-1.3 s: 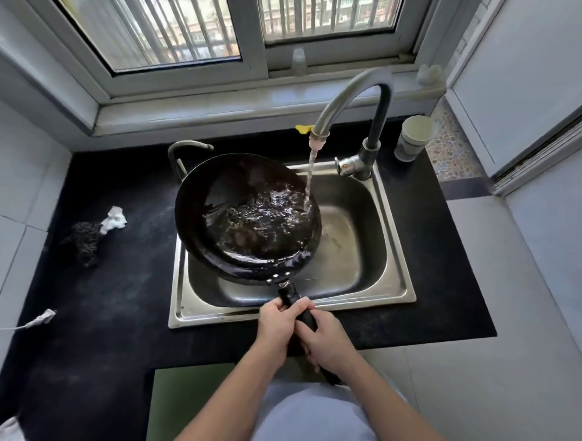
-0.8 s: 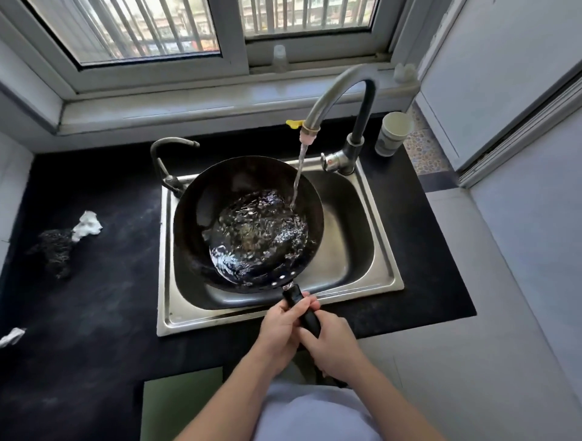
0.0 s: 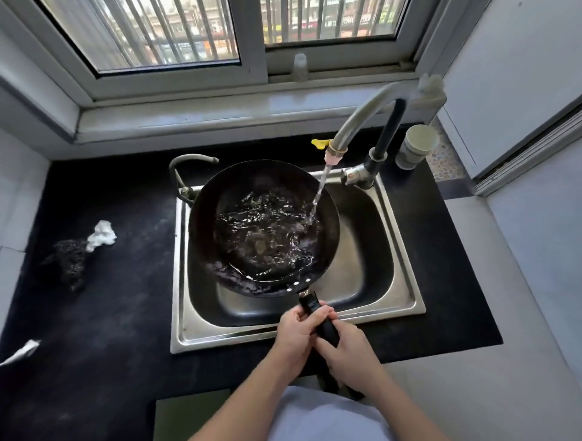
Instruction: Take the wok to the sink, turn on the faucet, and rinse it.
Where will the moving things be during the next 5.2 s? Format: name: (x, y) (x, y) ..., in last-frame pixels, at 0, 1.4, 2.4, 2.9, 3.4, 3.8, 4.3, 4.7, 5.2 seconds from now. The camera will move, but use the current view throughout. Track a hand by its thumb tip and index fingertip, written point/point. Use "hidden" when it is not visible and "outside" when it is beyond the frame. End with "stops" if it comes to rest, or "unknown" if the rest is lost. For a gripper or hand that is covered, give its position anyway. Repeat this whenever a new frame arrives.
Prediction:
black wok: (265, 227) (238, 239) (261, 247) (275, 251) (289, 247) (314, 249) (313, 241) (313, 222) (310, 210)
left hand: (330, 312)/(329, 308) (318, 323)/(315, 318) (316, 334)/(320, 331) (321, 337)/(320, 331) (349, 328)/(346, 326) (375, 330)/(371, 329) (380, 319)/(375, 316) (378, 302)/(372, 300) (372, 286)/(365, 284)
right hand: (315, 341)/(320, 344) (304, 349)/(307, 326) (311, 361)/(318, 348) (315, 359)/(319, 355) (345, 350)/(341, 339) (371, 352)/(366, 345) (377, 340)/(368, 327) (375, 325)/(367, 314) (370, 307)/(367, 303)

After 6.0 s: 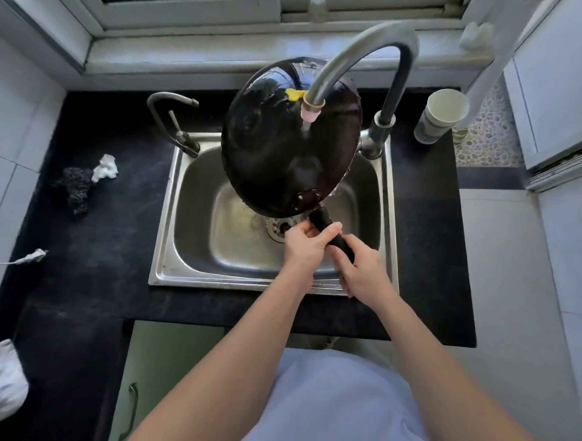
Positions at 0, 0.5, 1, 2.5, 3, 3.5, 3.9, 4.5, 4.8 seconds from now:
black wok: (291, 141) (305, 142) (304, 155) (258, 212) (296, 218) (300, 212) (300, 203) (321, 180) (319, 173)
left hand: (338, 228)/(334, 225) (350, 232)/(349, 227) (350, 247)/(351, 241) (317, 289)/(318, 283) (340, 304)/(336, 294) (347, 293)/(345, 283) (353, 274)/(356, 276) (394, 231)/(395, 236) (396, 217)/(396, 225)
right hand: (330, 247)/(328, 248) (344, 253)/(343, 253) (346, 267)/(345, 267) (314, 313)/(313, 305) (323, 329)/(321, 324) (334, 303)/(330, 308) (335, 296)/(338, 307) (391, 256)/(401, 266) (390, 241)/(401, 249)

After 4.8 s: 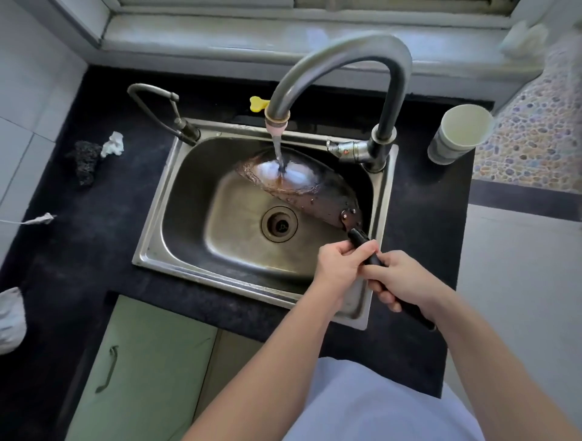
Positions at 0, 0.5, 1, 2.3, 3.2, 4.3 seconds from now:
black wok: (298, 185) (278, 171) (261, 168) (285, 214) (220, 216) (230, 199)
left hand: (373, 247)/(374, 254) (355, 223)/(358, 230) (341, 214)/(346, 217) (346, 294)/(346, 290) (276, 305)/(294, 303) (257, 299)/(269, 308)
right hand: (358, 273)/(368, 285) (341, 251)/(352, 259) (331, 240)/(341, 249) (325, 313)/(331, 323) (256, 344)/(265, 346) (240, 311)/(237, 323)

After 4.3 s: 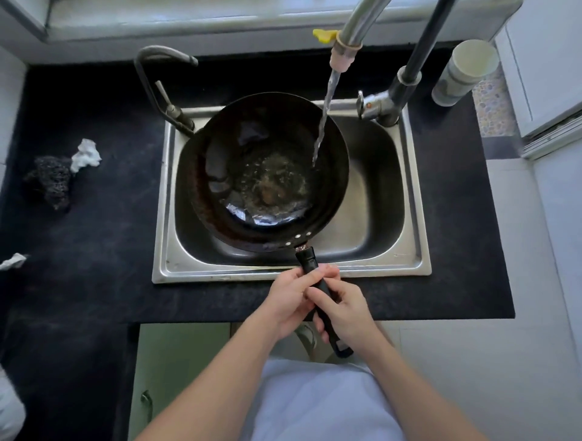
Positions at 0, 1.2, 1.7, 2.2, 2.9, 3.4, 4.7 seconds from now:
black wok: (268, 173) (294, 184) (296, 183) (294, 184) (296, 185) (298, 195) (266, 173)
left hand: (329, 270)/(338, 278) (323, 293)/(328, 300) (323, 292)/(327, 299) (324, 292)/(327, 300) (333, 291)/(334, 301) (333, 293)/(338, 294) (328, 268)/(336, 272)
right hand: (311, 289)/(310, 303) (362, 194)/(364, 224) (356, 85)/(372, 89) (386, 78)/(402, 81) (310, 325)/(308, 322) (314, 315)/(319, 334) (317, 285)/(320, 315)

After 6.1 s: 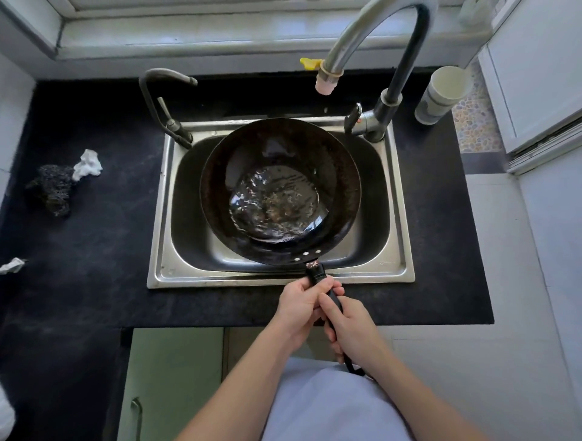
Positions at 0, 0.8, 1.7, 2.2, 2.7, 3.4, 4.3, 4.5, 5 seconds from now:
black wok: (280, 192) (274, 197) (283, 188) (261, 188) (275, 189) (257, 186) (234, 190) (242, 192) (241, 198)
left hand: (331, 281)/(339, 285) (327, 285)/(335, 288) (333, 278)/(340, 281) (321, 273)/(327, 275) (330, 272)/(335, 270) (316, 276)/(318, 269) (320, 271)/(319, 262) (322, 270)/(322, 260) (321, 275)/(320, 269)
right hand: (320, 296)/(326, 323) (316, 300)/(323, 327) (321, 294)/(325, 320) (307, 295)/(316, 315) (313, 303)/(322, 310) (300, 308)/(309, 313) (315, 289)/(323, 284) (314, 295)/(322, 285) (311, 300)/(314, 294)

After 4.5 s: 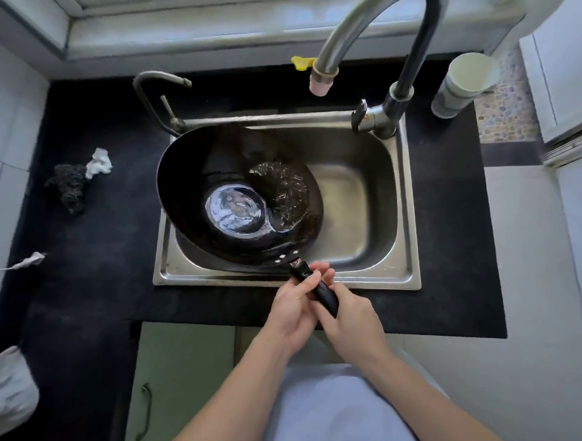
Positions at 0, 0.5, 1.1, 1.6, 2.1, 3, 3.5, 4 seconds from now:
black wok: (240, 195) (239, 200) (247, 198) (243, 197) (246, 199) (253, 198) (254, 201) (260, 202)
left hand: (320, 276)/(322, 265) (319, 281)/(319, 273) (319, 285)/(317, 279) (313, 283)/(317, 282) (314, 286)/(319, 286) (317, 291)/(318, 291) (310, 286)/(317, 285) (306, 286)/(314, 283)
right hand: (311, 301)/(321, 290) (308, 306)/(313, 299) (305, 312)/(307, 310) (302, 309)/(302, 308) (305, 312)/(309, 320) (305, 318)/(313, 333) (301, 319)/(307, 328) (301, 305)/(307, 305)

